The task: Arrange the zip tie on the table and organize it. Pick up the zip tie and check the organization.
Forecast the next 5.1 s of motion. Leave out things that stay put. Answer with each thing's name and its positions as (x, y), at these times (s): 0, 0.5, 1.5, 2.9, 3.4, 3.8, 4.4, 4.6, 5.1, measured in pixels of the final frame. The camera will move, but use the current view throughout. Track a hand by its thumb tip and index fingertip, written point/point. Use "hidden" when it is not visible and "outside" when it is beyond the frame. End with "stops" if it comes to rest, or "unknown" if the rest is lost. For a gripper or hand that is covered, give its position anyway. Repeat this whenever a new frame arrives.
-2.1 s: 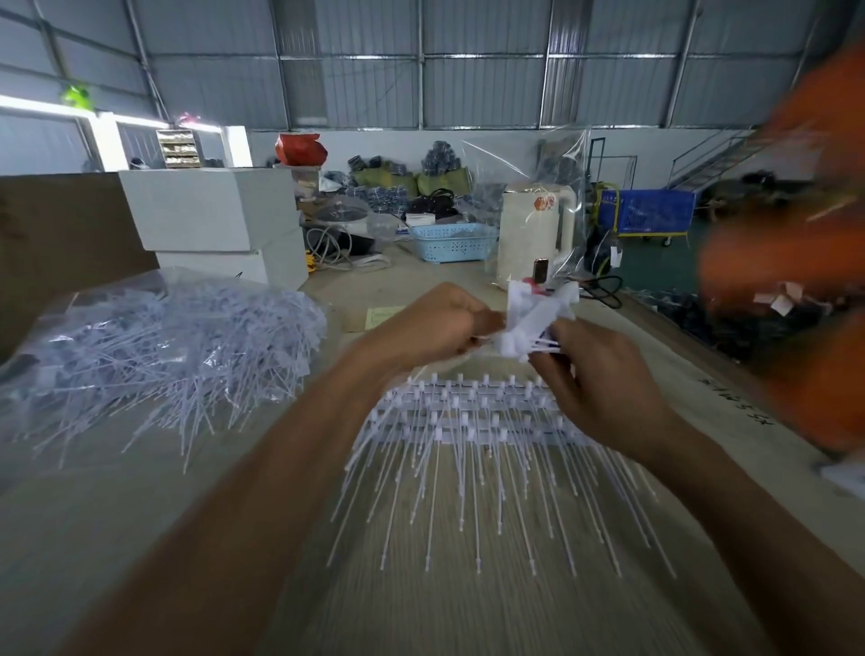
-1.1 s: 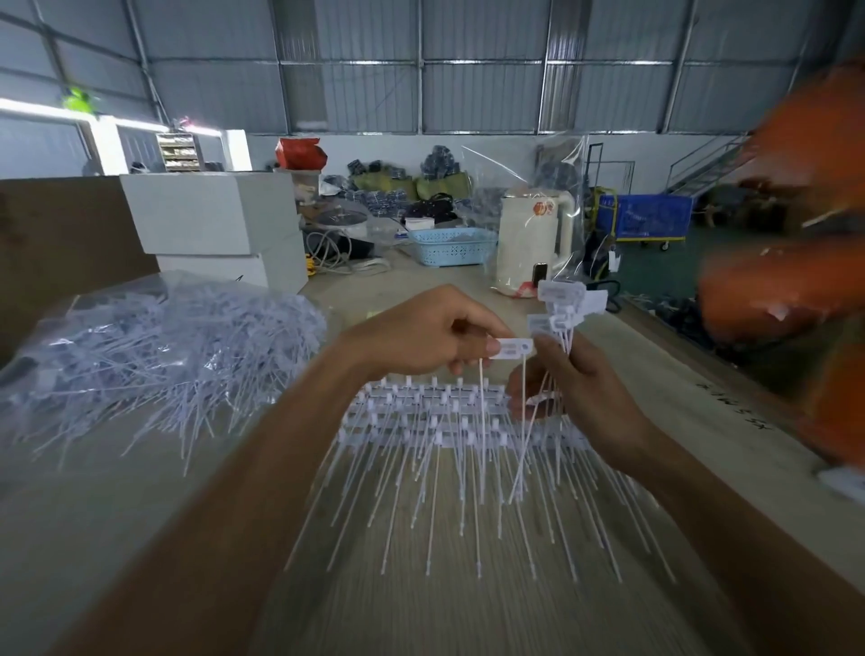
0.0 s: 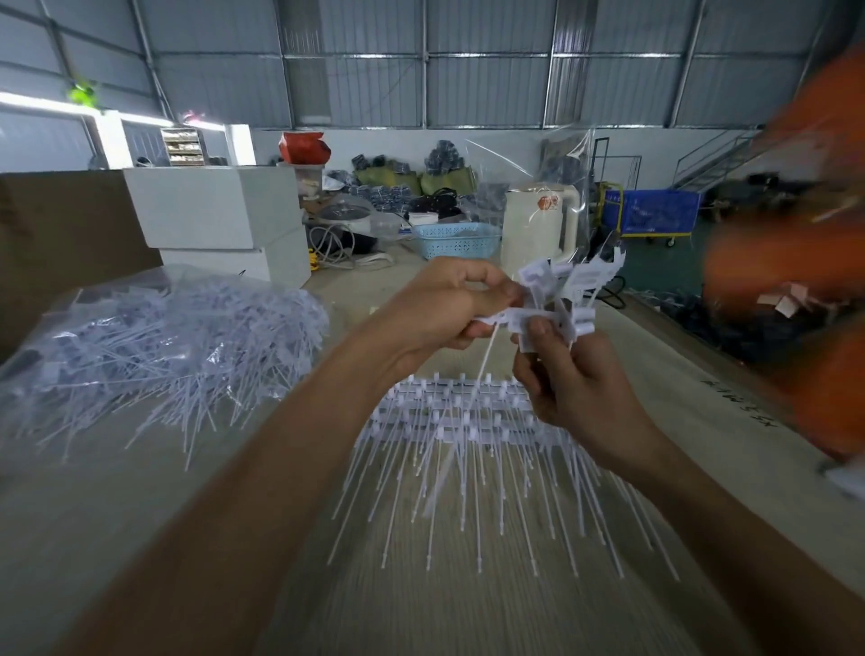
bunch of white tag zip ties: (554, 308) (531, 320) (575, 302) (83, 466) (102, 435) (146, 378) (141, 311) hidden hidden
clear plastic bag of zip ties: (178, 352) (178, 352) (178, 352) (178, 352) (178, 352) (152, 338) (160, 341) (166, 346) (166, 346)
left hand: (515, 292)/(520, 303) (507, 338)/(518, 338) (513, 241)/(505, 246) (76, 502)/(62, 533) (103, 445)/(99, 465) (141, 402)/(150, 427) (133, 320)/(132, 321) (131, 323)/(127, 314) (276, 398)/(291, 395)
right hand: (533, 315)/(540, 380) (526, 345)/(525, 328) (537, 314)/(520, 321) (57, 457)/(130, 491) (130, 348)/(139, 305) (125, 243)/(182, 209) (131, 257)/(155, 223) (154, 310)/(151, 277) (332, 394)/(309, 401)

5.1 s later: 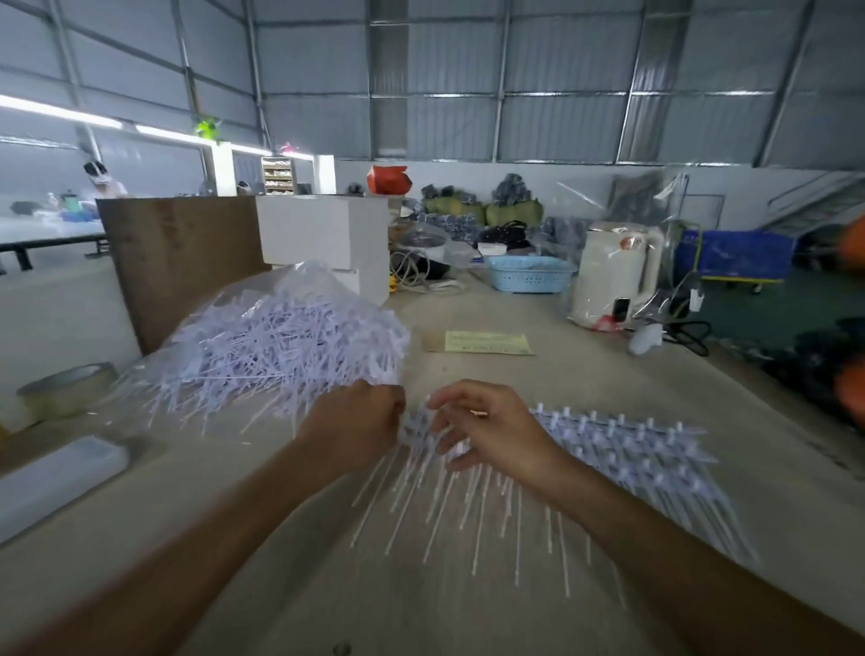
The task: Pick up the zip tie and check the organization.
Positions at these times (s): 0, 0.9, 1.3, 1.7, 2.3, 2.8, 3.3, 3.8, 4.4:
strip of white tag zip ties: (557, 418) (556, 404) (562, 393) (569, 364) (616, 351) (577, 372) (633, 357) (537, 389) (524, 419)
left hand: (390, 406)/(399, 405) (439, 398)/(434, 383) (459, 363)/(461, 358) (561, 303)/(584, 319) (531, 314)/(537, 326) (499, 350)/(505, 359) (508, 342)/(520, 354) (458, 365)/(457, 373) (412, 370)/(415, 379)
right hand: (446, 409)/(428, 412) (701, 407)/(692, 385) (683, 358)/(685, 316) (578, 376)/(590, 318) (641, 349)/(640, 319) (557, 378)/(561, 359) (547, 368)/(552, 338) (483, 382)/(485, 385) (489, 396)/(493, 409)

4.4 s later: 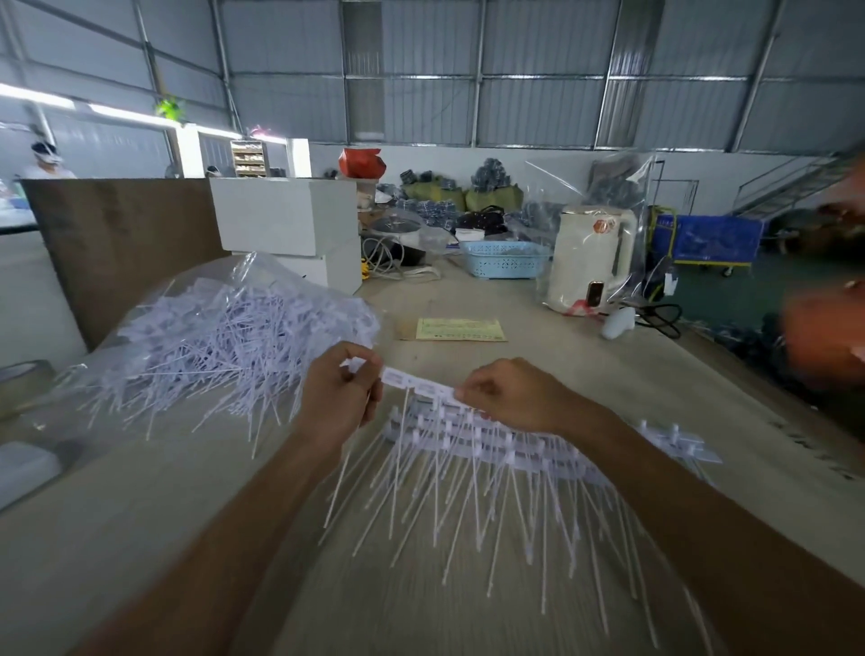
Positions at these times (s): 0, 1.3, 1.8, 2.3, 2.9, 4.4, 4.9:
strip of white tag zip ties: (493, 408) (545, 431) (517, 435) (509, 450) (519, 458) stops
left hand: (372, 361)/(375, 371) (389, 386)/(394, 382) (405, 370)/(404, 387) (427, 373)/(424, 400) (427, 363)/(429, 392) (429, 370)/(415, 403) (427, 359)/(429, 405)
right hand: (452, 387)/(459, 400) (408, 406)/(422, 426) (425, 393)/(422, 400) (426, 405)/(427, 385) (425, 392)/(427, 423) (431, 406)/(439, 425) (436, 394)/(446, 416)

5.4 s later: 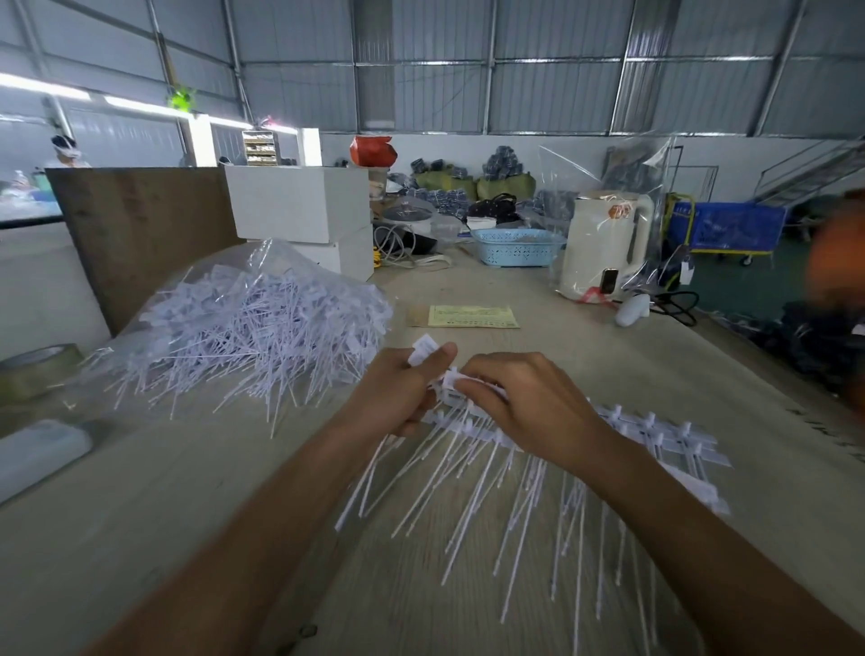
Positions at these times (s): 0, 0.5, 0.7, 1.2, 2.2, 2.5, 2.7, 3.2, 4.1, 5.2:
strip of white tag zip ties: (561, 433) (552, 453) (553, 450) (583, 438) (562, 456) (561, 460) (550, 446) (529, 428) (502, 397) (509, 421)
left hand: (454, 342)/(437, 381) (504, 375)/(482, 420) (482, 359)/(459, 407) (467, 350)/(459, 394) (470, 341)/(474, 403) (495, 359)/(479, 410) (478, 355)/(470, 399) (484, 370)/(459, 411) (482, 348)/(470, 387) (484, 346)/(469, 407)
right hand: (457, 376)/(467, 389) (483, 411)/(484, 390) (477, 401)/(487, 378) (481, 394)/(495, 410) (485, 403)/(497, 379) (482, 401)/(492, 377) (480, 389)/(480, 390) (479, 402)/(487, 408) (483, 401)/(487, 421) (490, 410)/(500, 389)

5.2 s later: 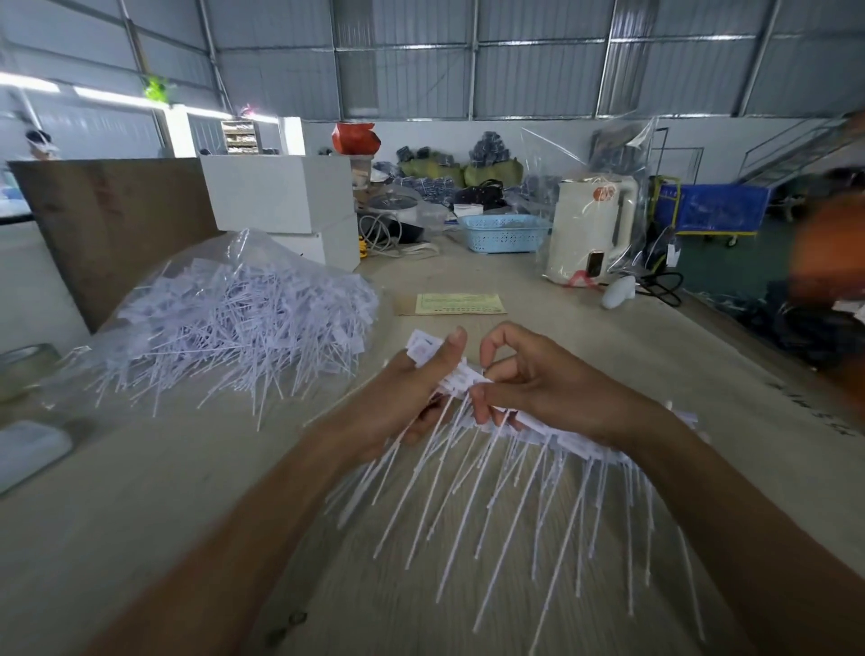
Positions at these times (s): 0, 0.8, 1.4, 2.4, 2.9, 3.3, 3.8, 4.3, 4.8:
clear plastic bag of zip ties: (238, 318) (238, 318) (238, 318) (238, 318) (238, 318) (238, 318) (238, 318) (238, 318) (214, 312)
strip of white tag zip ties: (493, 403) (496, 434) (485, 406) (477, 395) (447, 374) (436, 378) (431, 364) (225, 416) (197, 384)
left hand: (466, 330)/(454, 391) (474, 402)/(455, 429) (487, 346)/(486, 393) (460, 348)/(462, 376) (480, 353)/(469, 385) (452, 363)/(450, 381) (462, 315)/(480, 354) (269, 387)/(236, 400) (232, 374)/(218, 369)
right hand: (475, 394)/(485, 372) (499, 440)/(503, 462) (476, 413)/(492, 368) (516, 406)/(482, 407) (471, 390)/(481, 365) (456, 383)/(465, 384) (468, 331)/(464, 327) (341, 330)/(311, 302) (241, 251)/(218, 245)

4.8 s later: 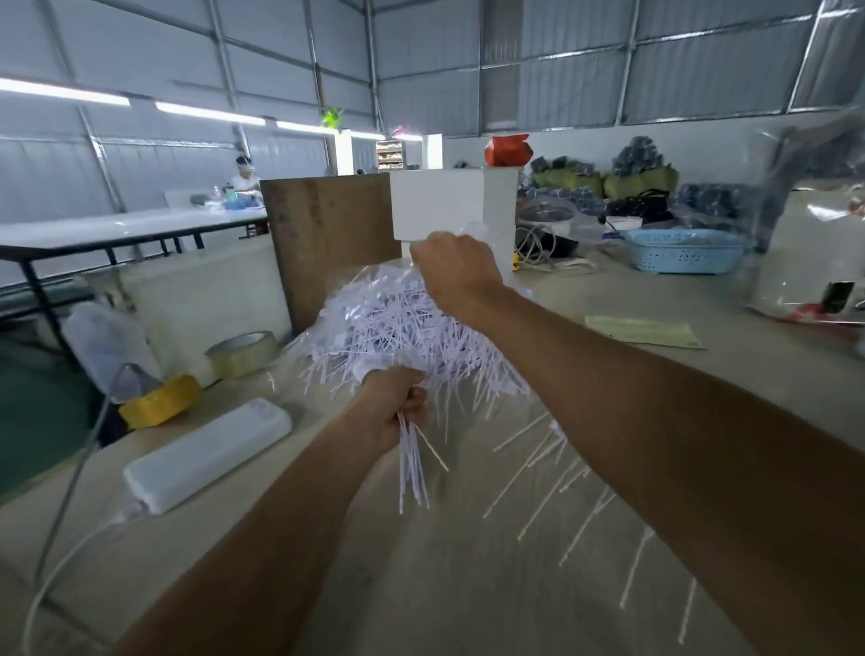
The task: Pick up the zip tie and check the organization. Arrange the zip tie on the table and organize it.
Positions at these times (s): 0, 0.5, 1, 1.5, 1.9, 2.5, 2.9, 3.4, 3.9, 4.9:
strip of white tag zip ties: (667, 439) (667, 439) (667, 439) (667, 439) (667, 439) (724, 421) (738, 366) (807, 309) (807, 226) (753, 460)
right hand: (447, 264)/(425, 256) (408, 221)/(399, 214) (503, 287)/(486, 279) (820, 511)/(805, 510) (847, 424)/(817, 418) (780, 425)/(789, 424) (823, 363)/(818, 385) outside (726, 314)/(684, 316) (650, 406)/(657, 422)

